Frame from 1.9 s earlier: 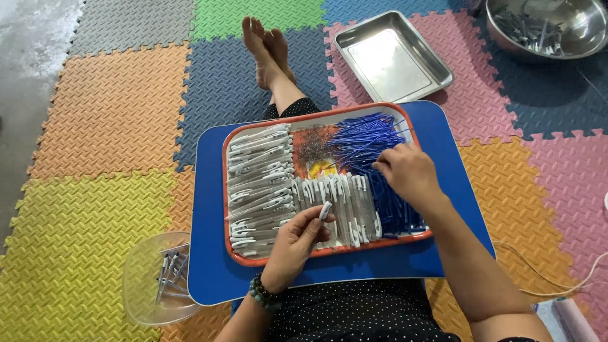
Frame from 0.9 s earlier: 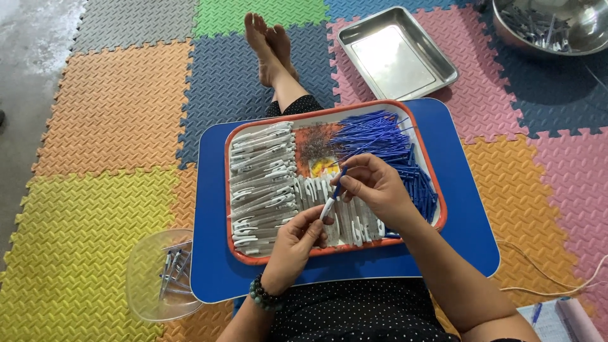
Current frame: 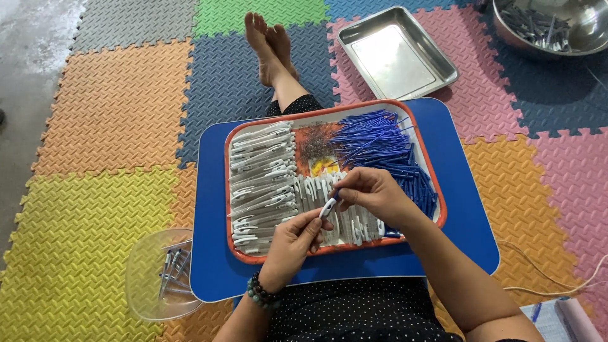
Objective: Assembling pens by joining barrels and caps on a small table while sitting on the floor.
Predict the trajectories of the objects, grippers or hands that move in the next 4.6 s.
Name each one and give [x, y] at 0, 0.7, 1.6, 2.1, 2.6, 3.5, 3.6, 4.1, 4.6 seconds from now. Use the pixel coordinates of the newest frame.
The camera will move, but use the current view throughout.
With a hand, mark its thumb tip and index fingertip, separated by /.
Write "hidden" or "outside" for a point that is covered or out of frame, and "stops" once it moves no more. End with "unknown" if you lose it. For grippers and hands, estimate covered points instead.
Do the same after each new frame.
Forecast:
clear pen barrel with white clip: [325, 212] [327, 208] [191, 203] hidden hidden hidden hidden hidden hidden
left hand: [319, 225]/[328, 211] [316, 230]/[325, 219] [198, 223]/[190, 215] [191, 222]/[185, 215] [342, 196]/[331, 176] [322, 218]/[321, 203] [322, 219]/[322, 204] [331, 221]/[333, 207] [330, 221]/[332, 209]
right hand: [341, 195]/[338, 190] [343, 189]/[337, 186] [355, 155]/[354, 149] [336, 161]/[343, 156] [333, 161]/[339, 160] [327, 205]/[326, 195] [327, 205]/[327, 196] [332, 207]/[333, 200] [332, 211]/[331, 205]

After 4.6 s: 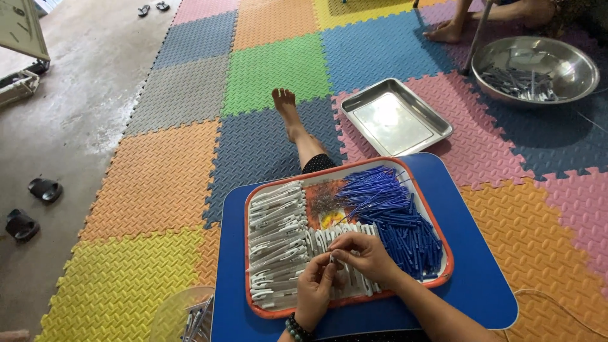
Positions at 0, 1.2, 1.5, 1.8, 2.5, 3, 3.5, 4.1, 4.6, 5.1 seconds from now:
clear pen barrel with white clip: [332, 260] [304, 258] [302, 258] [308, 252] [319, 246] [320, 245] [314, 246] [317, 249] [325, 252] [325, 250]
blue ink refill: hidden hidden hidden [386, 193] [326, 204] [317, 216] [317, 238] hidden hidden hidden
blue pen cap: hidden hidden hidden hidden hidden hidden hidden hidden [338, 217] [338, 231]
left hand: [334, 267]/[336, 256] [314, 269]/[311, 246] [311, 269]/[307, 249] [315, 265]/[309, 244] [320, 267]/[318, 249] [320, 265]/[318, 250] [316, 271]/[313, 249] [321, 271]/[316, 250] [327, 277]/[324, 256] [319, 274]/[320, 255]
right hand: [334, 257]/[333, 251] [393, 203]/[392, 197] [391, 201]/[389, 194] [389, 198]/[391, 194] [339, 194]/[337, 175] [326, 202]/[320, 184] [379, 199]/[377, 195] [396, 220]/[396, 218] [338, 228]/[336, 204] [342, 227]/[341, 217]

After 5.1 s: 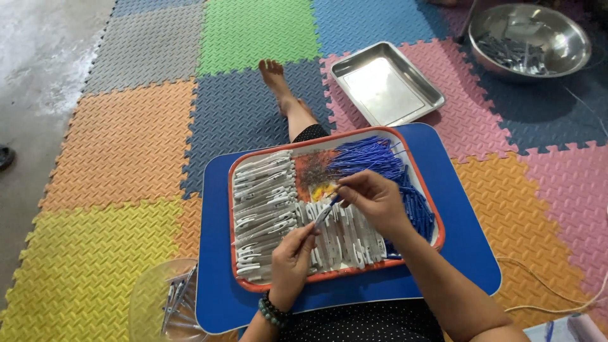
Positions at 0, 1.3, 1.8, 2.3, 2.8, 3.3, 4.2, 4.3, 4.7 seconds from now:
clear pen barrel with white clip: [321, 218] [336, 236] [335, 234] hidden hidden hidden hidden hidden hidden
blue pen cap: [336, 199] [353, 225] hidden hidden hidden hidden hidden hidden hidden
left hand: [314, 240]/[315, 222] [318, 255]/[324, 242] [318, 254]/[322, 239] [265, 246]/[268, 229] [168, 277]/[160, 270] [350, 235]/[339, 213] [335, 239]/[339, 220] [332, 240]/[336, 221] [329, 242]/[334, 224]
right hand: [340, 195]/[340, 185] [358, 230]/[353, 224] [354, 225]/[352, 222] [358, 211]/[350, 196] [322, 184]/[321, 183] [337, 183]/[332, 169] [350, 204]/[352, 194] [352, 204]/[352, 194] [349, 209]/[350, 200]

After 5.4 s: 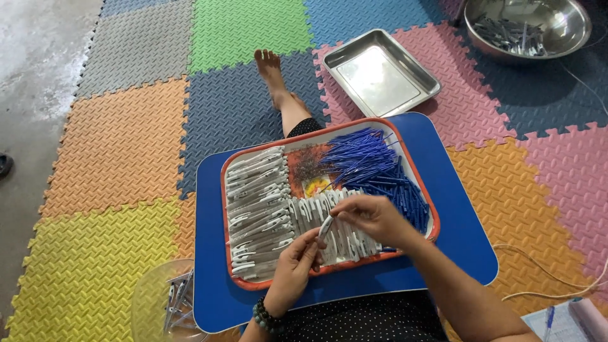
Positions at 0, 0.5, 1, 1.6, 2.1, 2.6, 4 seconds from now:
clear pen barrel with white clip: [324, 229] [306, 227] [309, 222] [324, 230] [313, 227] [318, 226] [325, 227]
blue pen cap: hidden hidden hidden hidden hidden [354, 197] [332, 210]
left hand: [315, 247]/[323, 231] [303, 246]/[307, 228] [306, 241]/[310, 223] [316, 246]/[322, 230] [311, 242]/[316, 227] [316, 246]/[318, 226] [318, 251]/[323, 234]
right hand: [341, 217]/[334, 212] [375, 165]/[372, 162] [368, 182]/[363, 178] [370, 177]/[357, 177] [381, 187]/[381, 183] [356, 204]/[345, 173] [336, 207]/[331, 205]

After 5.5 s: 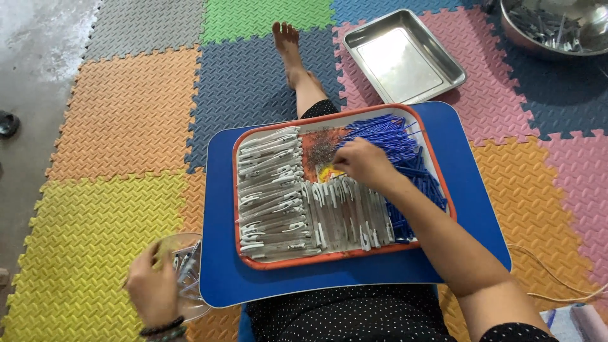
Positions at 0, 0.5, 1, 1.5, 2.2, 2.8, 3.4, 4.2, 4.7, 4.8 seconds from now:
clear pen barrel with white clip: hidden hidden hidden hidden [345, 214] [330, 206] [326, 210] [310, 210] [318, 213] [317, 211]
blue ink refill: hidden hidden hidden hidden hidden [368, 162] [345, 194] [309, 205] hidden hidden
left hand: [168, 253]/[158, 244] [326, 214]/[315, 196] [336, 201]/[331, 194] [346, 205]/[335, 187] [349, 223]/[348, 211] [331, 217]/[334, 198] [329, 222]/[332, 202] [318, 223]/[319, 198] [318, 215]/[298, 180] [317, 214]/[298, 180]
right hand: [335, 168]/[338, 165] [322, 163]/[324, 159] [364, 169]/[362, 156] [379, 175]/[376, 165] [352, 218]/[350, 211] [387, 154]/[382, 150] [357, 193]/[354, 187] [415, 155]/[413, 146] [408, 170]/[408, 162] [406, 167]/[403, 158]

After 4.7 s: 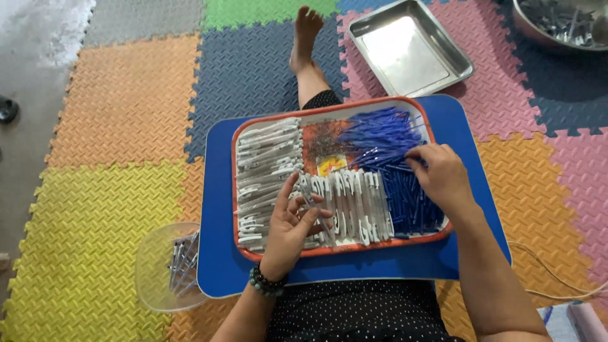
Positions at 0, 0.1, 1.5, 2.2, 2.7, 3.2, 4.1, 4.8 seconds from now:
clear pen barrel with white clip: [314, 206] [313, 204] [331, 207] [333, 206] [336, 202] hidden hidden hidden
blue pen cap: hidden hidden [351, 182] [346, 194] [351, 187] hidden hidden hidden
left hand: [314, 208]/[295, 173] [313, 207]/[295, 173] [327, 223]/[333, 200] [326, 221]/[332, 206] [320, 226]/[326, 211] [265, 216]/[269, 202] [317, 214]/[316, 205] [349, 218]/[363, 201]
right hand: [407, 163]/[407, 155] [405, 160]/[402, 151] [352, 190]/[351, 165] [348, 196]/[343, 191] [353, 186]/[350, 189] [361, 167]/[356, 158] [341, 147]/[343, 142] [370, 156]/[365, 141]

